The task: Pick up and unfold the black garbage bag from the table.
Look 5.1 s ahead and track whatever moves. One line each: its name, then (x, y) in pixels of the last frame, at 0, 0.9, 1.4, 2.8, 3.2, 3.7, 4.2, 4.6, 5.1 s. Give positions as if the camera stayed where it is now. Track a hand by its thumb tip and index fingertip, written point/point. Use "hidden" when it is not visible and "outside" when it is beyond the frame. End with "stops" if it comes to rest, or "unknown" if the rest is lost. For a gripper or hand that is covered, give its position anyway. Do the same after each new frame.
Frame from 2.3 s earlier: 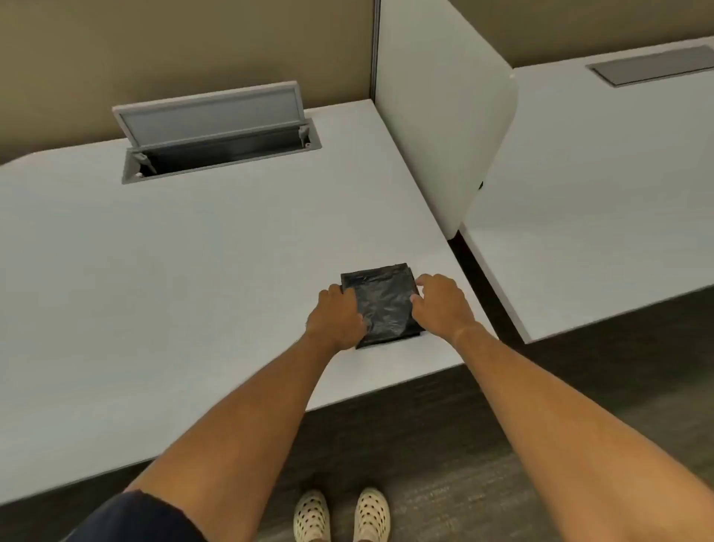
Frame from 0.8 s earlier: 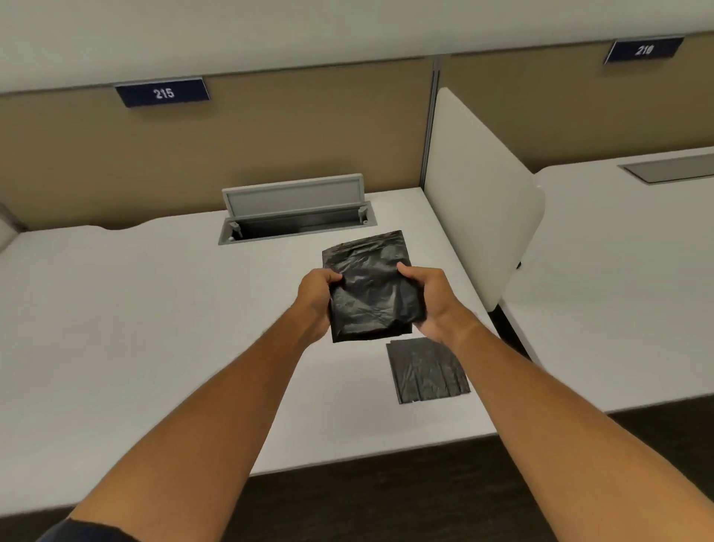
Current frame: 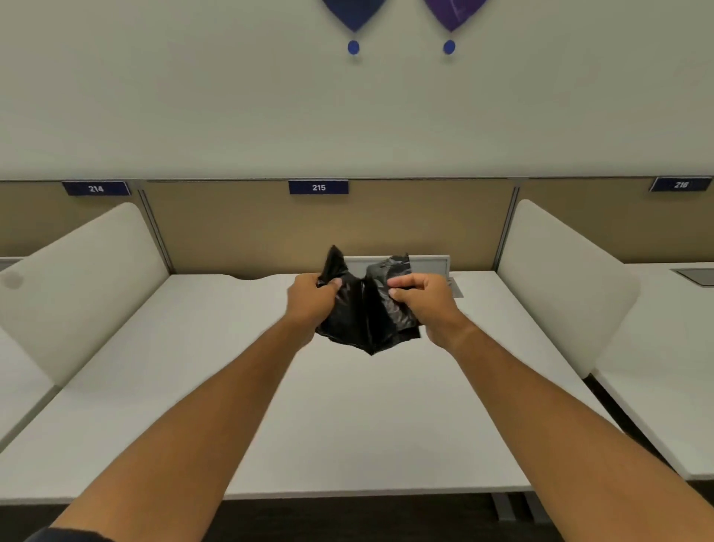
black garbage bag: (367, 307) (362, 331) (362, 333) (329, 358) (325, 316) (311, 349) (279, 338) (241, 341) (145, 428)
left hand: (337, 279)/(338, 288) (352, 285)/(352, 302) (356, 288)/(355, 300) (353, 282)/(339, 274) (267, 243)/(263, 247) (313, 291)/(297, 243) (248, 236)/(252, 235) (161, 252)/(163, 243) outside
right hand: (391, 294)/(389, 287) (349, 298)/(345, 298) (363, 302)/(361, 292) (346, 273)/(345, 260) (386, 255)/(396, 251) (343, 257)/(336, 259) (366, 295)/(366, 277) (338, 294)/(337, 296) (258, 372)/(264, 365)

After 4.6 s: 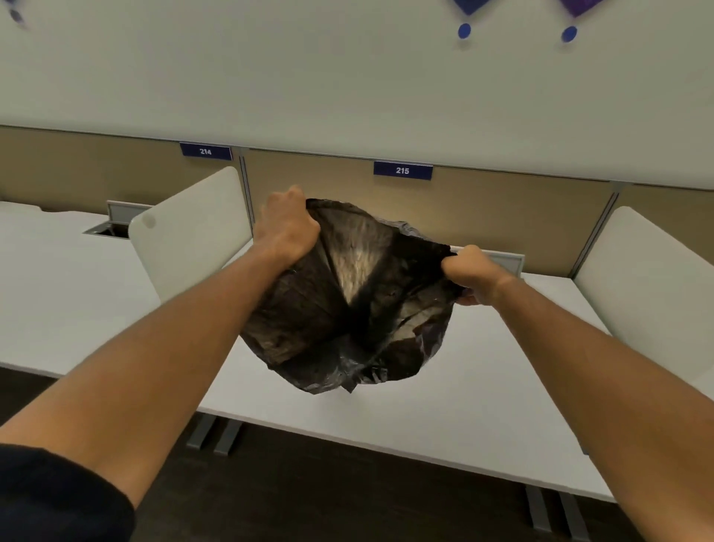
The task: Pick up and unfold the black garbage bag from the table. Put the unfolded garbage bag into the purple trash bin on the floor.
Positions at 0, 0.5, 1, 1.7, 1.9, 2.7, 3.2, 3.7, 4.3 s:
black garbage bag: (351, 296) (275, 352) (168, 518) outside outside outside outside outside outside
left hand: (303, 209)/(302, 202) (184, 289)/(177, 278) outside/(4, 518) outside outside outside outside outside outside
right hand: (440, 269)/(438, 271) (363, 325)/(366, 322) (270, 446)/(260, 447) outside outside outside outside outside outside

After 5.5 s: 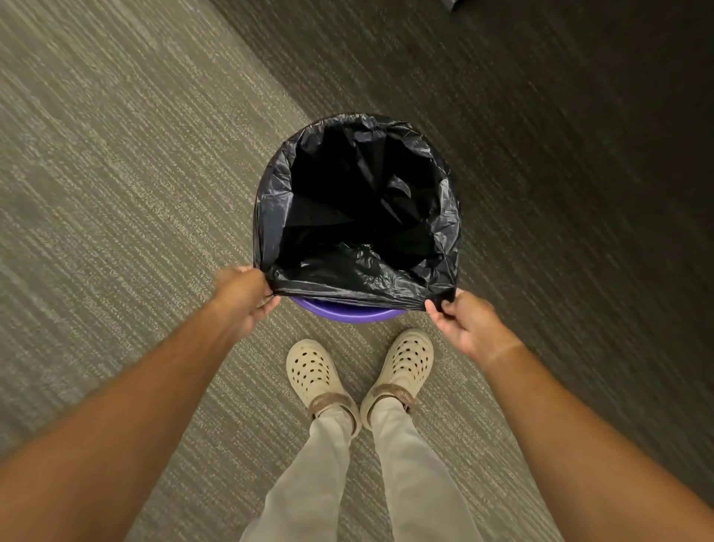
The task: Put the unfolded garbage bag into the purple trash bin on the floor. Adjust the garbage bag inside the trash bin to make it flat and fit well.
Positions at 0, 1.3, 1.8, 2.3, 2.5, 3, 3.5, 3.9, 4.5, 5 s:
left hand: (269, 294)/(270, 276) (256, 218)/(265, 216) (249, 229)/(264, 222) (250, 188)/(260, 198) (249, 188)/(250, 189) (290, 147)/(284, 132) (277, 139)/(277, 161) (265, 247)/(270, 253) (263, 245)/(254, 252) (274, 248)/(270, 245)
right hand: (436, 311)/(434, 289) (462, 197)/(460, 201) (478, 191)/(462, 212) (445, 150)/(446, 169) (448, 143)/(440, 172) (375, 120)/(383, 115) (381, 96)/(394, 130) (453, 214)/(458, 230) (439, 208)/(455, 201) (311, 254)/(328, 237)

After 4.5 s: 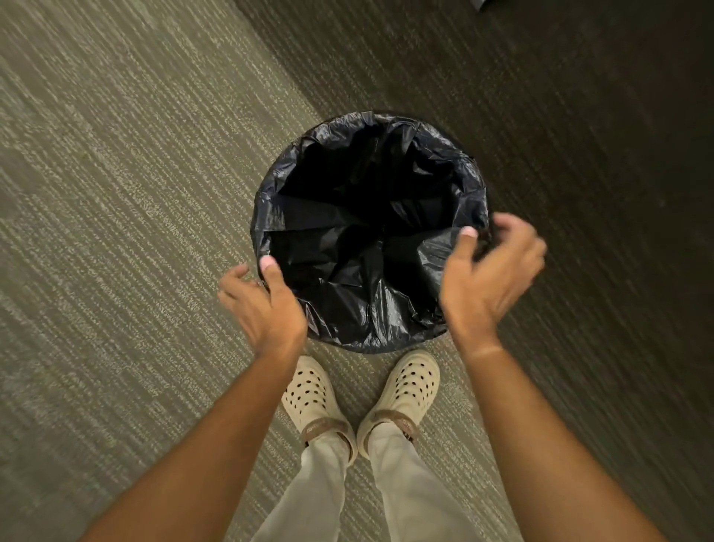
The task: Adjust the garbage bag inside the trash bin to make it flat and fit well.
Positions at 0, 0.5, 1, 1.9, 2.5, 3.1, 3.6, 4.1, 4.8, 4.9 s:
left hand: (265, 258)/(253, 264) (276, 261)/(271, 257) (374, 264)/(378, 248) (354, 284)/(349, 252) (342, 291)/(326, 258) (347, 297)/(339, 281) (358, 277)/(351, 257) (366, 286)/(353, 267) (315, 160)/(334, 118) (310, 148)/(314, 131)
right hand: (475, 227)/(493, 220) (315, 265)/(333, 246) (369, 227)/(364, 233) (377, 223)/(371, 211) (373, 305)/(385, 280) (347, 250)/(339, 226) (357, 262)/(358, 233) (385, 285)/(394, 257) (427, 148)/(422, 117) (423, 144)/(423, 127)

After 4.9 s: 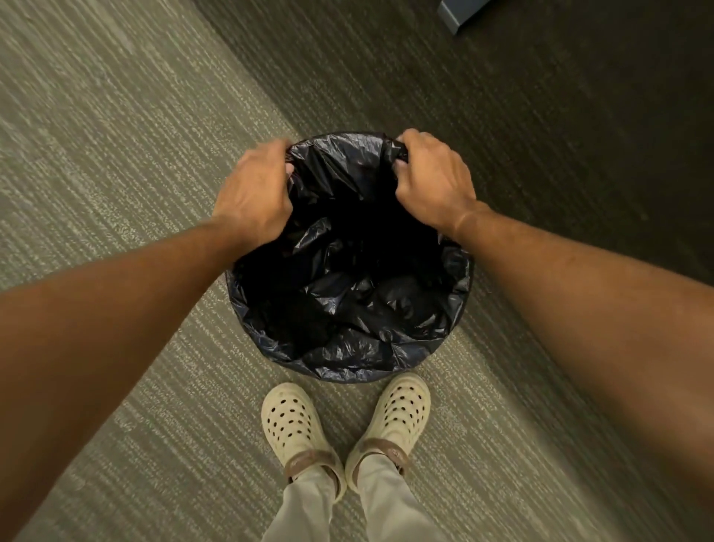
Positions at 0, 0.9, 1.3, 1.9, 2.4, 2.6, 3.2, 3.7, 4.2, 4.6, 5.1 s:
left hand: (282, 169)/(286, 152) (229, 206)/(247, 225) (217, 204)/(235, 222) (216, 244)/(239, 255) (235, 319)/(243, 323) (225, 322)/(242, 326) (316, 361)/(293, 357) (336, 371)/(328, 342) (215, 283)/(225, 281) (208, 270)/(217, 274) (247, 296)/(242, 276)
right hand: (399, 163)/(399, 147) (445, 175)/(436, 216) (465, 170)/(445, 214) (480, 198)/(449, 245) (487, 274)/(459, 281) (495, 276)/(459, 290) (388, 349)/(399, 347) (379, 364)/(391, 334) (490, 268)/(473, 277) (496, 264)/(457, 281) (432, 324)/(445, 296)

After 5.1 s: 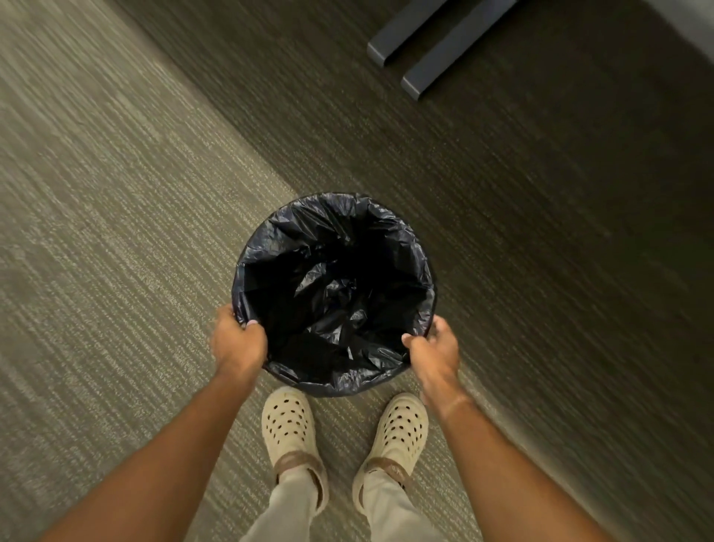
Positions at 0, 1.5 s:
black garbage bag: (335, 294) (469, 120)
purple trash bin: (335, 296) (470, 119)
left hand: (251, 325)/(246, 310) (383, 112)/(386, 110)
right hand: (404, 339)/(412, 315) (522, 174)/(525, 163)

